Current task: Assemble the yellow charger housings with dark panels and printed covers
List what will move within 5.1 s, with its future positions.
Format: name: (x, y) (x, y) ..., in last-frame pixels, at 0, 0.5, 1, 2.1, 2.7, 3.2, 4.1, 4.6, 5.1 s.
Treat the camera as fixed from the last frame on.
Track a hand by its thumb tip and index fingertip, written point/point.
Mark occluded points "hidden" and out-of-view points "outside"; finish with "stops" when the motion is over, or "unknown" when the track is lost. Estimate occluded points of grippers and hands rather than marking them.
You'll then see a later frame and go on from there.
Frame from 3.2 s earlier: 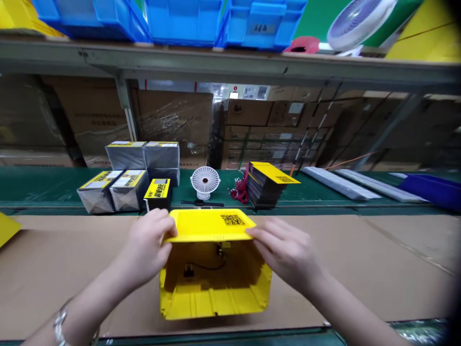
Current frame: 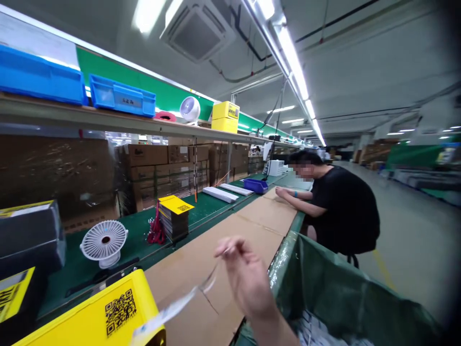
printed cover with window: hidden hidden hidden (80, 301) (75, 328) (83, 329) (70, 345) (66, 342) outside

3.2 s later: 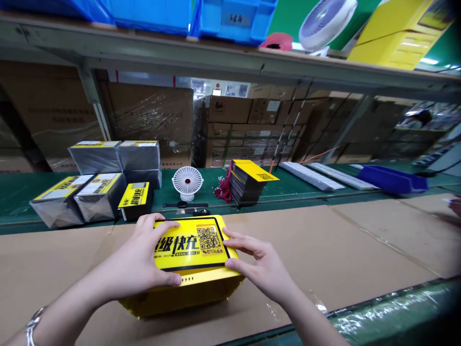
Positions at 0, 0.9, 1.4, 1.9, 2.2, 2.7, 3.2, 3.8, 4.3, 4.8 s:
yellow charger housing: (184, 274) (184, 274) (184, 274) (184, 274) (177, 279) (182, 281) (276, 241) (381, 215) stops
yellow QR panel with dark back: (255, 170) (255, 170) (255, 170) (255, 170) (255, 170) (255, 170) (255, 170) (255, 170) (199, 231) (175, 282)
printed cover with window: (189, 243) (181, 248) (179, 245) (178, 247) (181, 247) (180, 218) hidden hidden hidden hidden
left hand: (180, 279)/(178, 227) (151, 267)/(155, 225) (168, 269)/(166, 223) (174, 255)/(175, 219) (129, 270)/(135, 235) (146, 274)/(130, 240) (200, 273)/(201, 257) (190, 269)/(194, 263) (181, 263)/(191, 252) (159, 268)/(177, 259)
right hand: (228, 264)/(224, 245) (218, 248)/(212, 212) (195, 263)/(192, 222) (180, 264)/(179, 226) (219, 261)/(215, 222) (232, 257)/(227, 239) (266, 276)/(253, 261) (271, 189)/(277, 174) (217, 246)/(205, 234) (175, 243)/(179, 229)

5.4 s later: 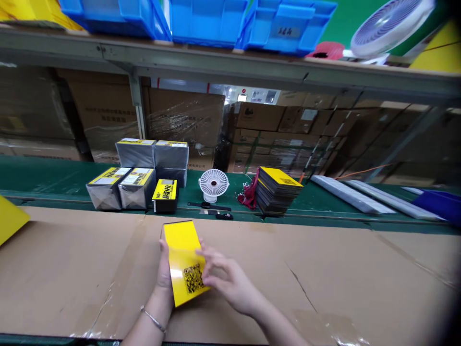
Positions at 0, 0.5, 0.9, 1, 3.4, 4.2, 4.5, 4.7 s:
yellow charger housing: (10, 217) (10, 217) (10, 217) (10, 217) (174, 257) (244, 302) stops
yellow QR panel with dark back: (186, 261) (184, 256) (186, 259) (185, 258) hidden (223, 221) (226, 223) (228, 228)
left hand: (164, 240)/(196, 236) (165, 237)/(187, 230) (169, 234)/(193, 233) (168, 234)/(195, 233) (184, 334)/(196, 274) (192, 221)/(191, 214) (194, 222)/(200, 219) (195, 225)/(201, 226)

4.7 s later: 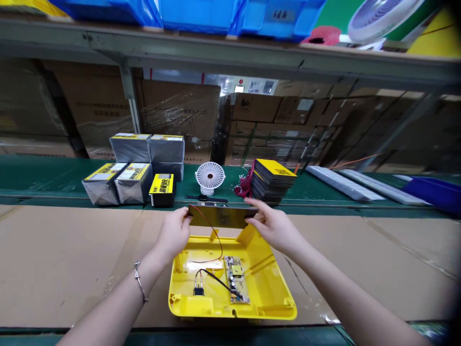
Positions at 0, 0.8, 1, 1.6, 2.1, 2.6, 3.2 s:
yellow charger housing: (229, 274) (229, 274) (229, 274) (244, 289) (225, 253) (221, 241) (219, 238)
yellow QR panel with dark back: (222, 217) (218, 234) (212, 236) (220, 235) (222, 217) (220, 222) (219, 219)
left hand: (190, 216)/(196, 217) (191, 222)/(195, 219) (197, 219)/(190, 231) (185, 229)/(191, 228) (172, 241)/(183, 240) (203, 229)/(188, 202) (166, 204)/(164, 190)
right hand: (247, 217)/(245, 202) (219, 228)/(224, 226) (207, 236)/(218, 239) (227, 235)/(227, 239) (259, 240)/(250, 236) (235, 237)/(230, 200) (232, 204)/(226, 202)

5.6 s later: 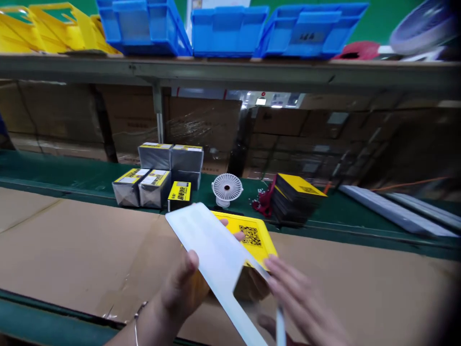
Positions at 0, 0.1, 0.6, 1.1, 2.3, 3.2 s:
yellow charger housing: (241, 255) (241, 255) (241, 255) (241, 255) (232, 255) (227, 266)
printed cover with window: (220, 264) (230, 272) (250, 243) (234, 235) (234, 235) (228, 237)
left hand: (188, 247)/(215, 218) (203, 252)/(205, 214) (221, 250)/(243, 213) (230, 260)/(228, 224) (198, 206)/(194, 210) (244, 258)/(236, 224)
right hand: (282, 309)/(280, 280) (266, 297)/(256, 272) (283, 261)/(276, 234) (271, 262)/(265, 242) (251, 213)/(251, 220) (238, 253)/(235, 222)

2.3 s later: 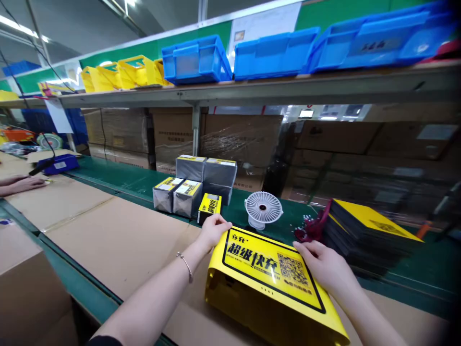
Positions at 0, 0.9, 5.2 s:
yellow charger housing: (270, 288) (264, 299) (264, 299)
yellow QR panel with dark back: (375, 221) (375, 221) (238, 279)
left hand: (230, 223)/(225, 227) (286, 296)/(275, 251) (227, 261)/(241, 270)
right hand: (294, 243)/(293, 252) (278, 288)/(273, 250) (247, 333)/(240, 300)

